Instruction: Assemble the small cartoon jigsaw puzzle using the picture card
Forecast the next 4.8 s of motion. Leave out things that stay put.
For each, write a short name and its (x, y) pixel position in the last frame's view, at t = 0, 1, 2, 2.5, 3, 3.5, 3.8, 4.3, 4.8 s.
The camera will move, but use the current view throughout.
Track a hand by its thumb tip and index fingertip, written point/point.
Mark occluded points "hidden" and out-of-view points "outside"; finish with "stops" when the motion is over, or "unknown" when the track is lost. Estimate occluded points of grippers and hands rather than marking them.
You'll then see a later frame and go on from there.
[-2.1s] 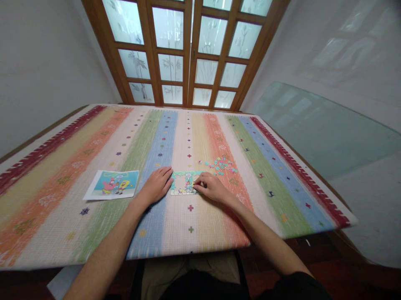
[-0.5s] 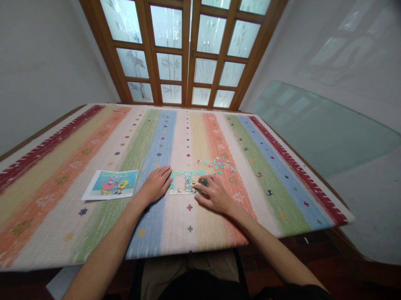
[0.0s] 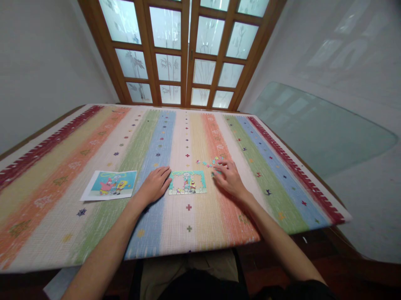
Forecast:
small jigsaw piece: hidden hidden (216, 158) (216, 158) (212, 156) (197, 173) (194, 177) stops
right hand: (215, 173)/(212, 169) (222, 161)/(220, 161) (216, 158)/(216, 159) (216, 158)/(219, 159) (212, 156)/(211, 157) (199, 179)/(196, 174) (196, 181)/(193, 178) (196, 180)/(194, 180) (198, 181)/(195, 182)

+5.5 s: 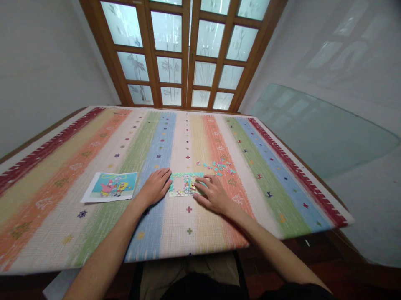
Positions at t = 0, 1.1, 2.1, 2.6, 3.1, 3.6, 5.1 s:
small jigsaw piece: hidden (220, 168) (220, 169) (214, 175) (212, 185) (211, 188) (202, 178)
right hand: (195, 195)/(192, 187) (221, 168)/(222, 171) (221, 170)/(222, 169) (216, 175)/(213, 176) (214, 185)/(211, 187) (213, 191)/(215, 192) (204, 180)/(200, 180)

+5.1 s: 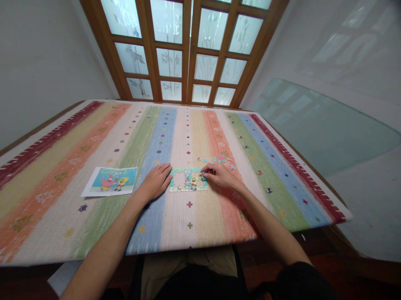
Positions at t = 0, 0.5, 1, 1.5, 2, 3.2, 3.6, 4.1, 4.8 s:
small jigsaw piece: (202, 173) (203, 174) (203, 174) (203, 176) (205, 178) (201, 179) (202, 184) stops
right hand: (204, 176)/(200, 176) (207, 175)/(202, 177) (205, 177)/(203, 178) (208, 177)/(201, 179) (207, 178)/(204, 181) (204, 181)/(201, 183) (207, 190)/(204, 187) (204, 192)/(202, 189) (211, 182)/(210, 182)

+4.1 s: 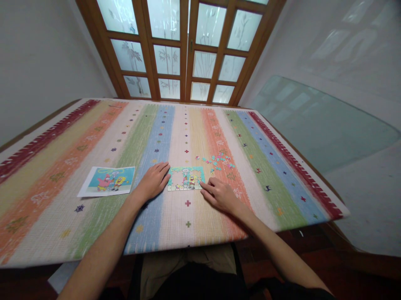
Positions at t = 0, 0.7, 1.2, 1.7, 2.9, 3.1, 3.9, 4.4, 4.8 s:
small jigsaw piece: hidden hidden (212, 170) (212, 173) (204, 181) (197, 181) (197, 181) (196, 182) (195, 184)
right hand: (203, 191)/(201, 187) (209, 181)/(208, 181) (214, 174)/(211, 173) (216, 178)/(213, 177) (205, 180)/(205, 183) (199, 180)/(199, 183) (199, 180)/(198, 182) (195, 189)/(198, 188) (195, 191)/(197, 189)

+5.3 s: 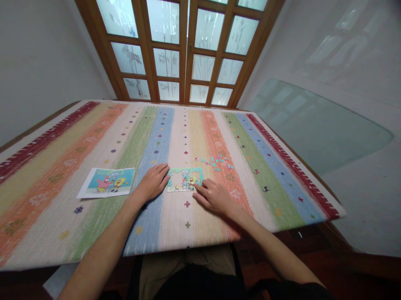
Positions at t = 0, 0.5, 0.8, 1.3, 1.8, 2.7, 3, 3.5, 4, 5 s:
small jigsaw piece: hidden hidden hidden hidden hidden (221, 155) (230, 160) (230, 166) stops
right hand: (194, 195)/(195, 191) (195, 192)/(196, 188) (195, 194)/(195, 185) (205, 187)/(204, 185) (221, 164)/(218, 161) (223, 156)/(219, 156) (232, 160)/(229, 161) (231, 169)/(228, 166) (231, 169)/(232, 169) (233, 166)/(231, 168)

